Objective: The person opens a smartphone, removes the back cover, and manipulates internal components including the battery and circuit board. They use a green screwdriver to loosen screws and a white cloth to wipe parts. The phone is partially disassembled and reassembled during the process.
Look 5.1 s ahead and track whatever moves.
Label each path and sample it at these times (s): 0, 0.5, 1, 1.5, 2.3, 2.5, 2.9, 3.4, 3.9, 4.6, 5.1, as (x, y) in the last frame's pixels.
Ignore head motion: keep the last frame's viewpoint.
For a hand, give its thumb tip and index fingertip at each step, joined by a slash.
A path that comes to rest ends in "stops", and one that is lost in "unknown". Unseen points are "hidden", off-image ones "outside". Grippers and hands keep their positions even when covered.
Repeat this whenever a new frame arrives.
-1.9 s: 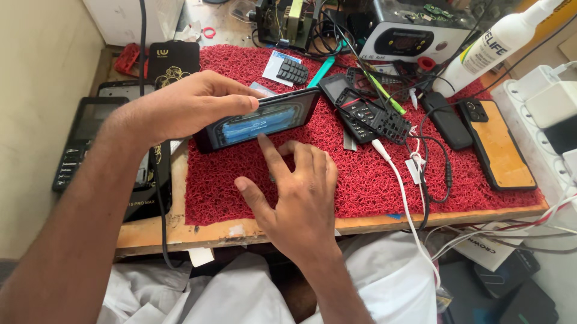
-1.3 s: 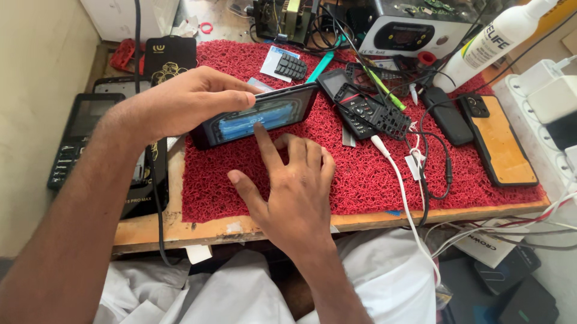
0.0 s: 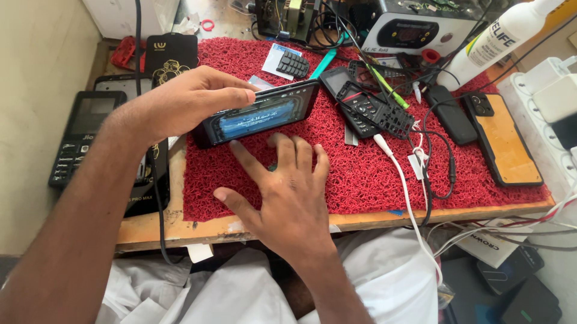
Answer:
dark grey OnePlus smartphone: (256, 115) (230, 93) (198, 81) (202, 96) (245, 110) (251, 100) (275, 110) (258, 108) (231, 92) (217, 88) (193, 82)
left hand: (249, 99)/(257, 105) (223, 79)/(233, 86) (190, 66)/(202, 75) (194, 89)/(206, 93) (243, 130)/(243, 98) (249, 116)/(249, 95) (274, 123)/(267, 102) (254, 125)/(246, 100) (228, 106)/(221, 84) (213, 104)/(205, 84) (190, 97)/(184, 78)
right hand: (217, 191)/(237, 141) (185, 164)/(207, 113) (153, 138)/(180, 95) (166, 154)/(191, 119) (288, 124)/(289, 116) (283, 129)/(286, 115) (288, 142)/(298, 120) (275, 140)/(284, 128) (248, 128)/(257, 105) (234, 119)/(243, 107) (213, 114)/(223, 104)

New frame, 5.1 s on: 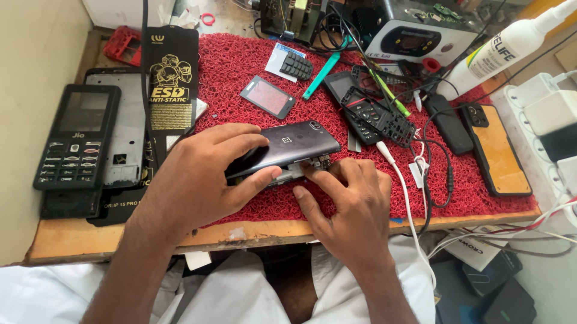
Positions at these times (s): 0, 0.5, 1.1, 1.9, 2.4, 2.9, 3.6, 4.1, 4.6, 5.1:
dark grey OnePlus smartphone: (278, 149) (223, 142) (202, 135) (180, 133) (168, 143) (153, 153) (138, 168) (151, 167) (107, 145) (130, 144)
left hand: (274, 174)/(262, 141) (220, 169)/(208, 135) (199, 162)/(187, 126) (174, 164)/(163, 127) (163, 173)/(151, 134) (149, 183)/(136, 145) (135, 198)/(121, 160) (146, 198)/(130, 156) (101, 179)/(88, 137) (123, 174)/(109, 135)
right hand: (296, 191)/(308, 174) (249, 185)/(266, 170) (232, 178)/(251, 165) (213, 178)/(232, 163) (204, 186)/(225, 170) (191, 197)/(211, 179) (181, 211)/(201, 190) (193, 213)/(210, 185) (160, 195)/(179, 170) (172, 189)/(188, 170)

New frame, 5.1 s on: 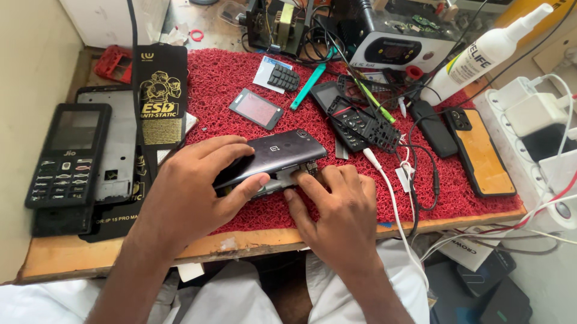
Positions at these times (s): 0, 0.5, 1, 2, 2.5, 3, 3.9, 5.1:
dark grey OnePlus smartphone: (265, 157) (249, 169) (214, 187) (201, 157) (207, 159) (191, 168) (176, 202) (219, 235)
left hand: (263, 182)/(246, 150) (246, 194)/(229, 162) (214, 210)/(198, 177) (201, 180)/(185, 149) (208, 185)/(193, 153) (193, 192)/(178, 160) (178, 228)/(161, 192) (215, 258)/(196, 222)
right hand: (288, 193)/(298, 177) (275, 204)/(282, 188) (245, 220)/(256, 202) (232, 196)/(244, 179) (244, 195)/(256, 179) (239, 198)/(248, 183) (222, 231)/(234, 212) (261, 270)/(273, 239)

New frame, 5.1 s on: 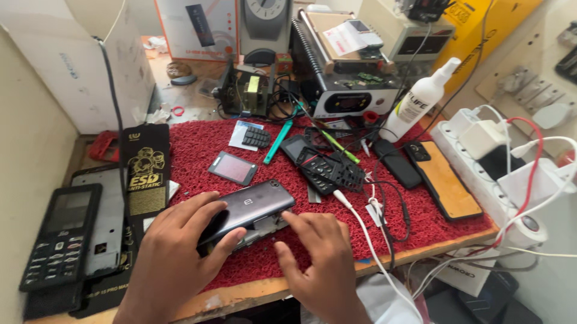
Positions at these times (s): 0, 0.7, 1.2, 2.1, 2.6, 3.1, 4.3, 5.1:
dark grey OnePlus smartphone: (241, 212) (257, 225) (271, 247) (275, 250) (287, 275) outside stops
left hand: (238, 234)/(219, 205) (256, 248)/(236, 224) (274, 274)/(251, 244) (282, 276)/(259, 243) (300, 304)/(273, 267) outside outside outside
right hand: (279, 245)/(287, 215) (279, 282)/(293, 273) (290, 297)/(304, 287) (308, 295)/(310, 258) outside outside outside outside

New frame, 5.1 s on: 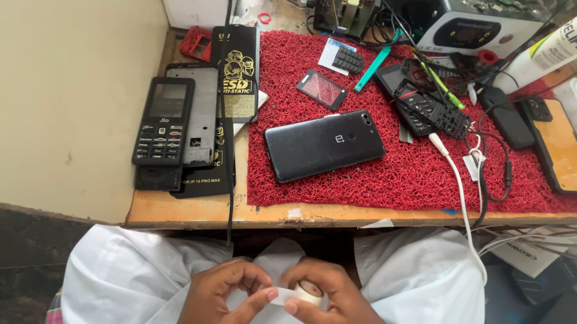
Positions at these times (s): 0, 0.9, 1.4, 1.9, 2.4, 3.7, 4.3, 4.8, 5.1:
dark grey OnePlus smartphone: (325, 146) (325, 146) (325, 146) (325, 146) (325, 146) (325, 146) (325, 146) (325, 146) (308, 136)
small roll of white tape: (308, 293) (310, 267) (311, 255) (306, 246) (313, 243) (306, 237) hidden hidden hidden
piece of white tape: hidden hidden (245, 271) (268, 272) (276, 269) (273, 272) (311, 290) (391, 216) (426, 139)
left hand: (270, 295)/(264, 284) outside (243, 289)/(248, 261) (269, 285)/(277, 263) (278, 282)/(285, 260) (275, 286)/(282, 262) outside/(321, 281) (318, 203)/(312, 121) (308, 176)/(319, 109)

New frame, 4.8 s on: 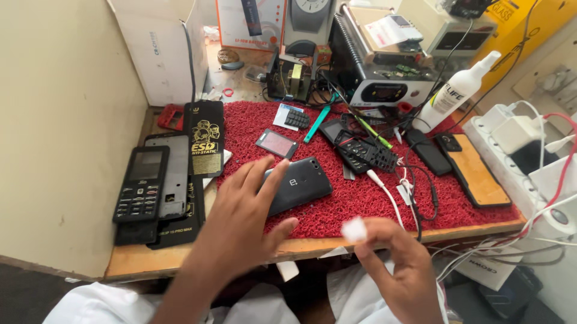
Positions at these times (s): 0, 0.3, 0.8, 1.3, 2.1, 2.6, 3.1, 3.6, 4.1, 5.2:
dark grey OnePlus smartphone: (283, 187) (282, 174) (282, 174) (272, 170) (267, 173) (261, 171) (257, 173) (256, 172) (257, 173) (241, 177)
piece of white tape: (353, 229) (369, 167) (342, 171) (296, 172) (280, 175) (278, 174) (281, 173) (283, 172) (288, 179) (304, 173)
left hand: (294, 224)/(282, 161) (285, 206)/(289, 153) (281, 191)/(277, 163) (272, 186)/(267, 167) (265, 190)/(261, 171) (259, 190)/(261, 172) (264, 209)/(272, 193) (265, 208)/(271, 194) (277, 198)/(268, 195) (257, 209)/(256, 198)
right hand: (356, 252)/(360, 233) (349, 217)/(372, 174) (324, 211)/(342, 170) (304, 205)/(304, 167) (295, 211)/(290, 173) (293, 208)/(289, 173) (292, 208)/(291, 174) (296, 212)/(295, 177) (299, 211)/(299, 184) (296, 214)/(300, 191)

